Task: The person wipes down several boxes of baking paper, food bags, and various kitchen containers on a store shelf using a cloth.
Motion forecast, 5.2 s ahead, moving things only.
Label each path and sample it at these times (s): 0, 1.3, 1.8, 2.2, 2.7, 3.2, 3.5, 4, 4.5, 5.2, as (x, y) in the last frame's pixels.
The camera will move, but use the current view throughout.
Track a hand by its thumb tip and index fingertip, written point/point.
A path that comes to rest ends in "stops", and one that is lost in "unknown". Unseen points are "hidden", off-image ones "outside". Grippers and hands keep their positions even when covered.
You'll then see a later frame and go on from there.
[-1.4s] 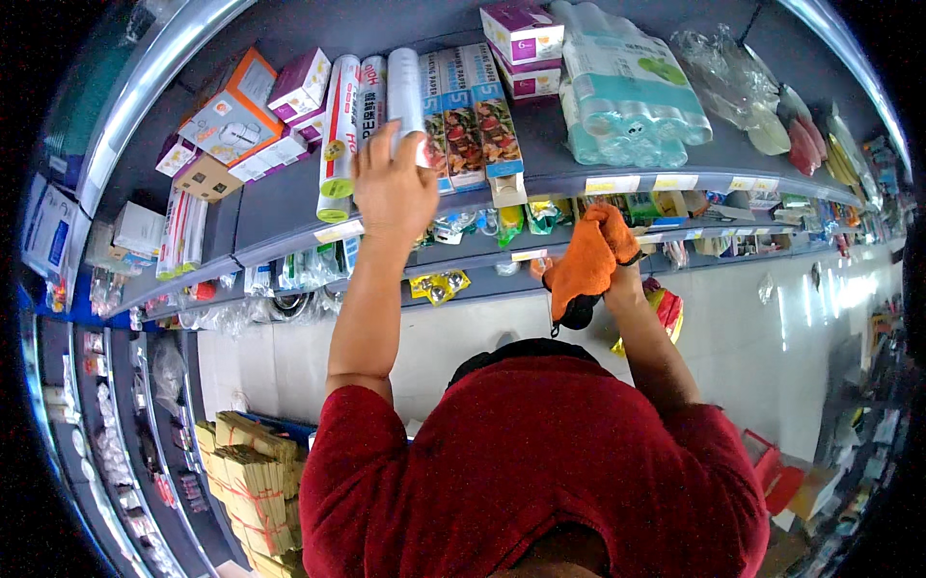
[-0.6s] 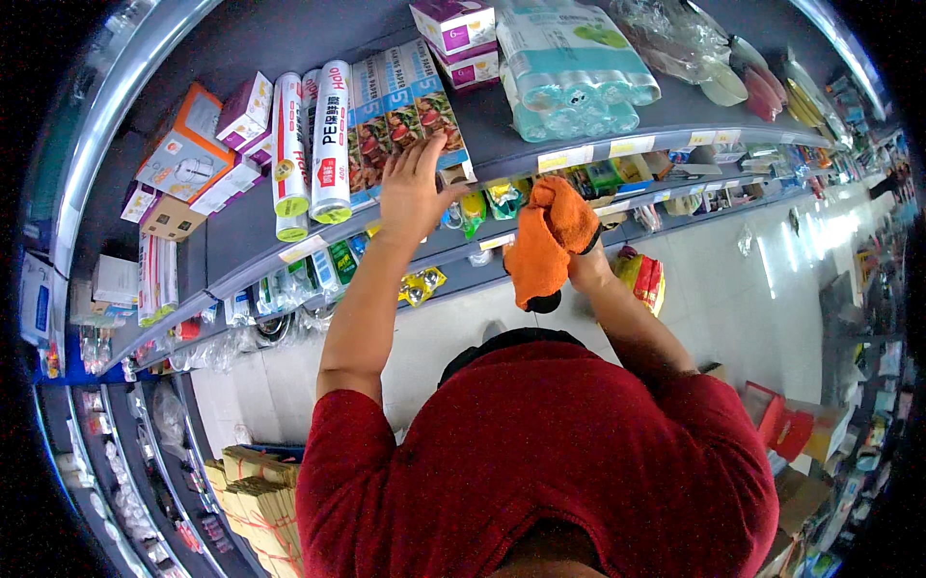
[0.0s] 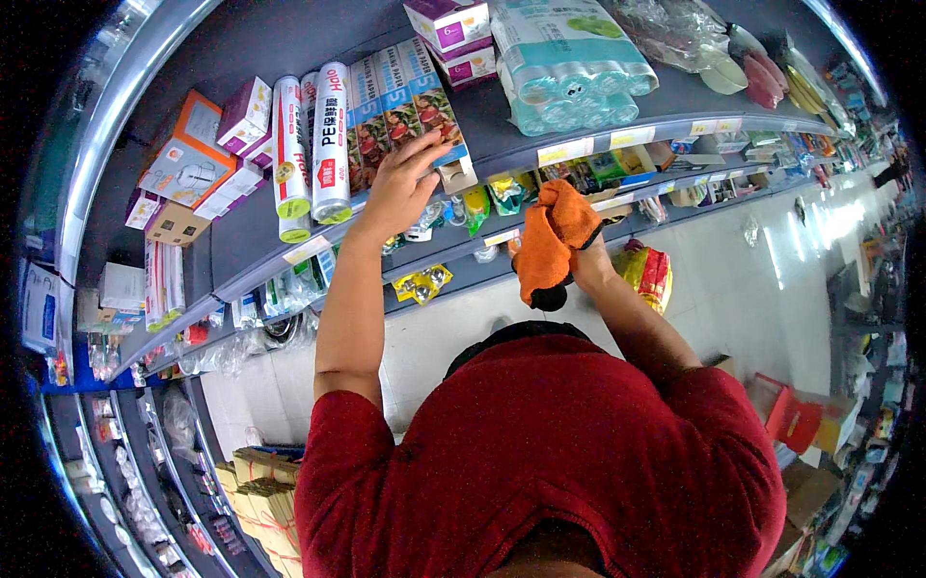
orange and black cleaning cloth: (554, 241) (601, 244) (645, 258) (636, 268) (638, 283) (639, 280) (638, 274) (637, 273) (637, 281) (585, 219)
left hand: (440, 180)/(450, 148) (451, 160)/(443, 138) (435, 166)/(435, 149) (465, 178)/(450, 148) (455, 160)/(446, 144) (455, 169)/(452, 145) (456, 189)/(451, 148) (447, 164)/(441, 155) (453, 169)/(450, 158) (490, 236)/(463, 167)
right hand: (562, 202)/(548, 187) (600, 219)/(598, 205) (648, 241)/(657, 221) (654, 250)/(652, 231) (656, 264)/(655, 247) (657, 258)/(656, 244) (655, 251)/(652, 236) (654, 252)/(649, 239) (660, 259)/(651, 247) (570, 197)/(586, 158)

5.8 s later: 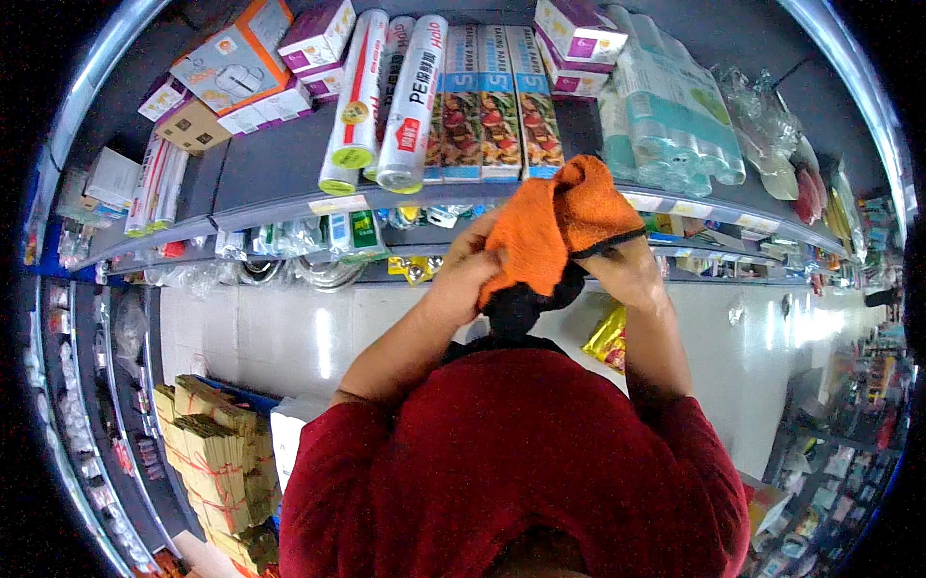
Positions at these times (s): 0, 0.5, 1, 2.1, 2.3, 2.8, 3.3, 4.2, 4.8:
orange and black cleaning cloth: (557, 234) (643, 278) (693, 299) (626, 285) (619, 283) (613, 281) (616, 301) (643, 331) (642, 324)
left hand: (513, 253)/(526, 208) (570, 277)/(575, 258) (572, 288)/(580, 278) (675, 337)/(687, 343) (662, 330)/(693, 334) (641, 324)/(680, 306) (629, 333)/(655, 316) (555, 277)/(561, 276) (573, 264)/(579, 254)
right hand: (562, 242)/(568, 197) (692, 281)/(661, 241) (743, 317)/(747, 276) (560, 318)/(558, 306) (642, 336)/(646, 328) (667, 308)/(666, 303) (688, 335)/(685, 310) (739, 347)/(746, 343) (719, 360)/(731, 349)

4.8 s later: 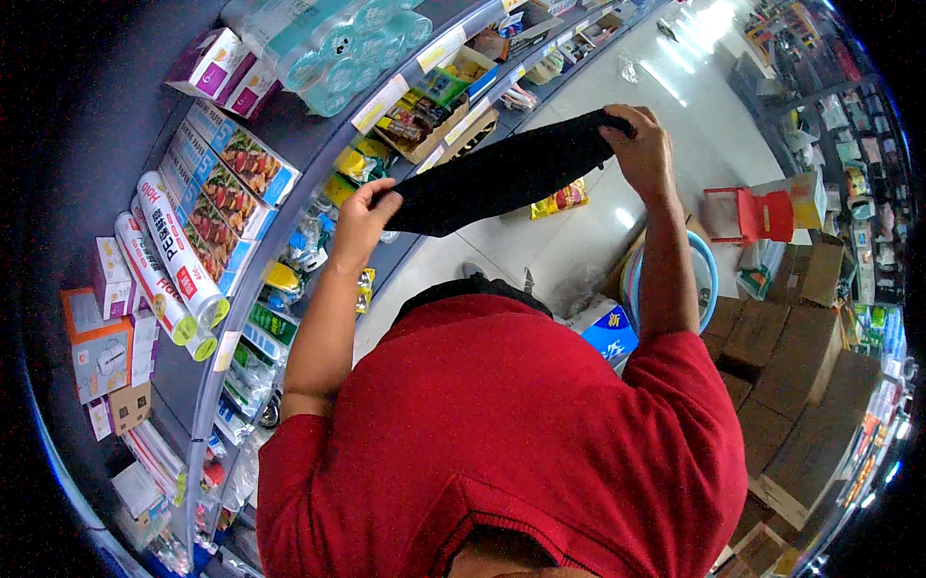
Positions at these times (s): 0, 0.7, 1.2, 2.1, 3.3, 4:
orange and black cleaning cloth: (499, 176) (522, 131) (474, 138) (464, 170) (433, 167) (396, 197)
left hand: (396, 198)/(396, 184) (447, 198)/(435, 178) (413, 170)/(424, 172) (425, 168)/(441, 138) (161, 303)/(142, 285) (158, 318)/(144, 299)
right hand: (607, 129)/(609, 108) (579, 53)/(589, 49) (538, 79)/(546, 74) (495, 165)/(460, 151) (429, 191)/(410, 163) (399, 202)/(378, 175)

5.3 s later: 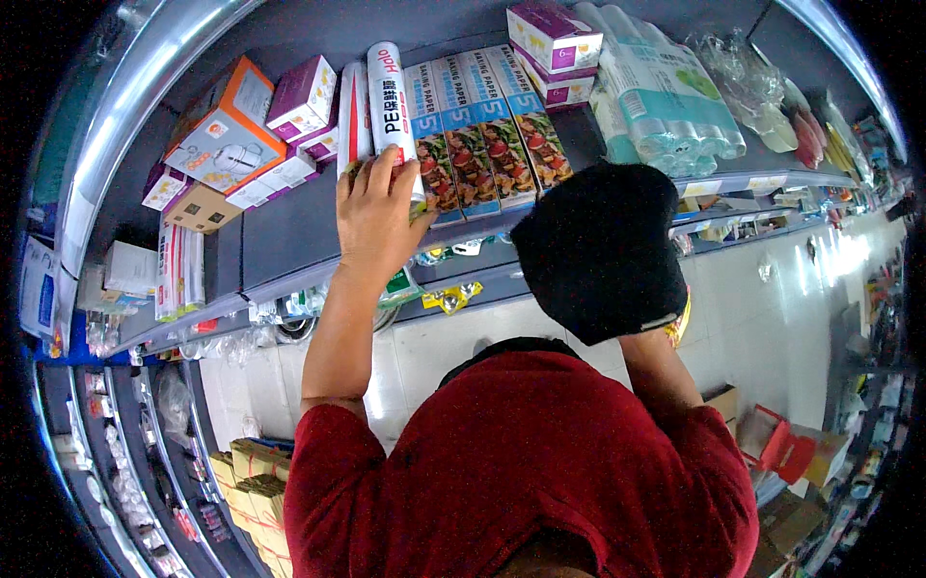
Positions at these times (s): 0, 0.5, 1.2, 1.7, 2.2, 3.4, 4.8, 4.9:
orange and black cleaning cloth: (603, 250) (479, 179) (505, 176) (559, 195) (656, 228) (656, 268) (682, 314) (683, 314)
blue and white baking paper box: (531, 117) (531, 117) (531, 117) (531, 117) (531, 117) (531, 117) (545, 113) (550, 116)
white cling film roll with green end: (354, 123) (363, 126) (363, 128) (368, 126) (367, 115) (369, 122) (377, 140) (377, 140)
left hand: (424, 213)/(413, 164) (432, 221)/(434, 173) (441, 222)/(440, 181) (438, 211)/(429, 169) (439, 177)/(394, 133) (422, 156)/(341, 127) (563, 174)/(580, 159) (566, 179)/(582, 162)
right hand: (615, 244)/(600, 208) (503, 206)/(497, 165) (544, 208)/(531, 165) (584, 222)/(585, 184) (663, 255)/(673, 226) (665, 286)/(667, 264) (687, 321)/(686, 312) (687, 321)/(685, 312)

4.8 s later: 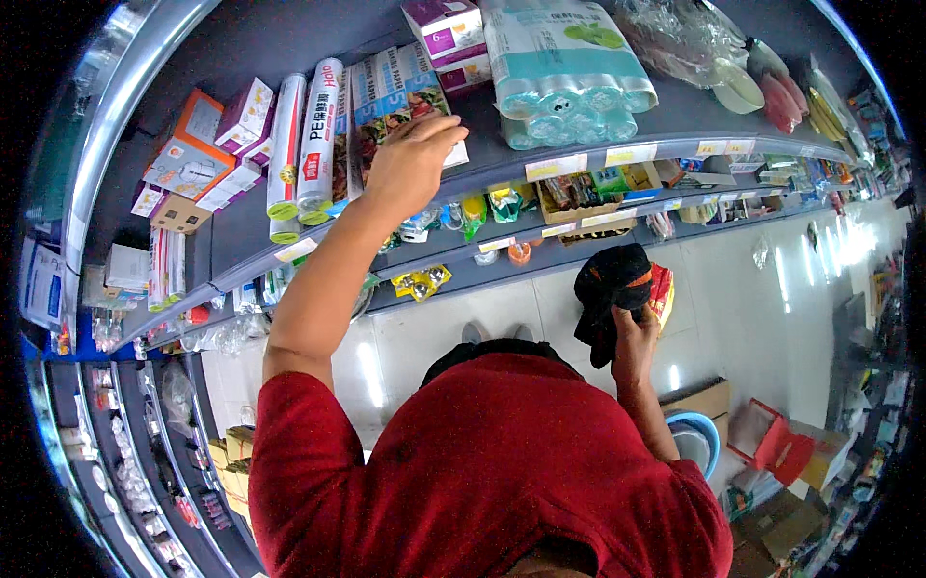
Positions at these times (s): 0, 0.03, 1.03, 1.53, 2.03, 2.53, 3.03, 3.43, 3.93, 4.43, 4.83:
orange and black cleaning cloth: (612, 296) (613, 297) (594, 315) (637, 304) (645, 304) (637, 304) (633, 294) (622, 287) (617, 271) (445, 337) (423, 252)
blue and white baking paper box: (428, 98) (433, 100) (441, 130) (443, 128) (452, 136) (450, 137) (463, 157) (458, 165) (470, 239) (464, 215) (455, 326)
left hand: (448, 154)/(466, 137) (450, 159)/(467, 140) (475, 195)/(442, 181) (464, 182)/(428, 159) (464, 195)/(430, 171) (449, 174)/(425, 176) (431, 185)/(464, 182) (436, 173)/(470, 174) (401, 267)/(477, 247) (435, 316)/(474, 295) (430, 360)/(470, 326)
right hand: (616, 304)/(618, 294) (617, 304)/(618, 294) (600, 322)/(602, 314) (643, 306)/(642, 298) (651, 304)/(648, 299) (644, 304)/(642, 302) (638, 295)/(638, 294) (631, 287)/(629, 284) (627, 276)/(626, 270) (497, 318)/(480, 290) (467, 276)/(472, 249)

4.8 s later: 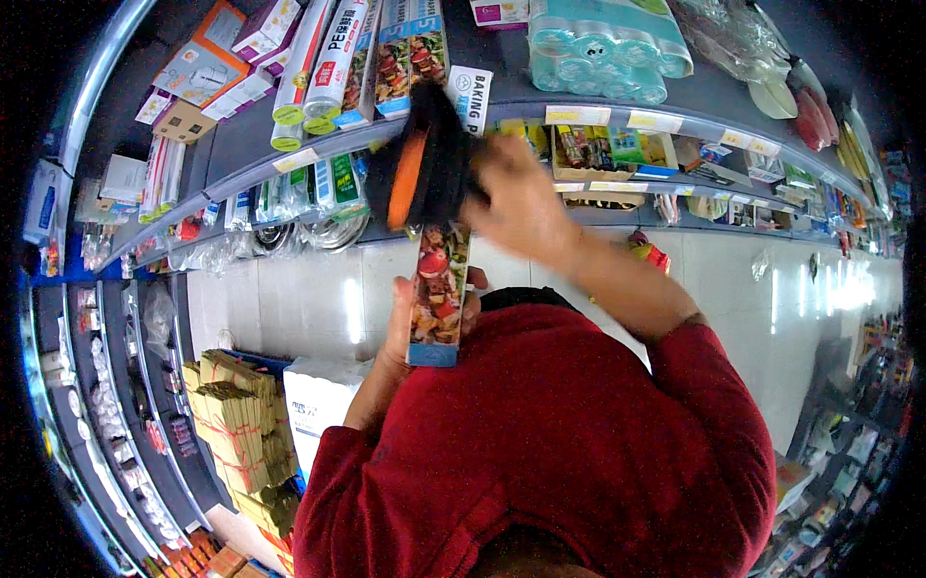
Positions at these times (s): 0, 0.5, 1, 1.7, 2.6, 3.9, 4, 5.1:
orange and black cleaning cloth: (424, 166) (502, 80) (536, 212) (384, 262) (656, 222) (630, 238) (630, 244) (626, 249)
blue and white baking paper box: (444, 238) (443, 214) (456, 205) (505, 154) (472, 113) (516, 103) (525, 109) (459, 75)
left hand: (411, 280)/(460, 254) (378, 283)/(466, 263) (401, 293)/(455, 240) (444, 312)/(469, 257) (437, 132)/(483, 122) (534, 128)/(525, 116) (546, 136)/(530, 119) (463, 94)/(457, 85)
right hand: (466, 198)/(476, 172) (496, 112)/(512, 80) (538, 243)/(532, 203) (430, 252)/(401, 238) (668, 238)/(669, 217) (642, 257)/(640, 237) (640, 260)/(640, 240) (634, 263)/(634, 245)

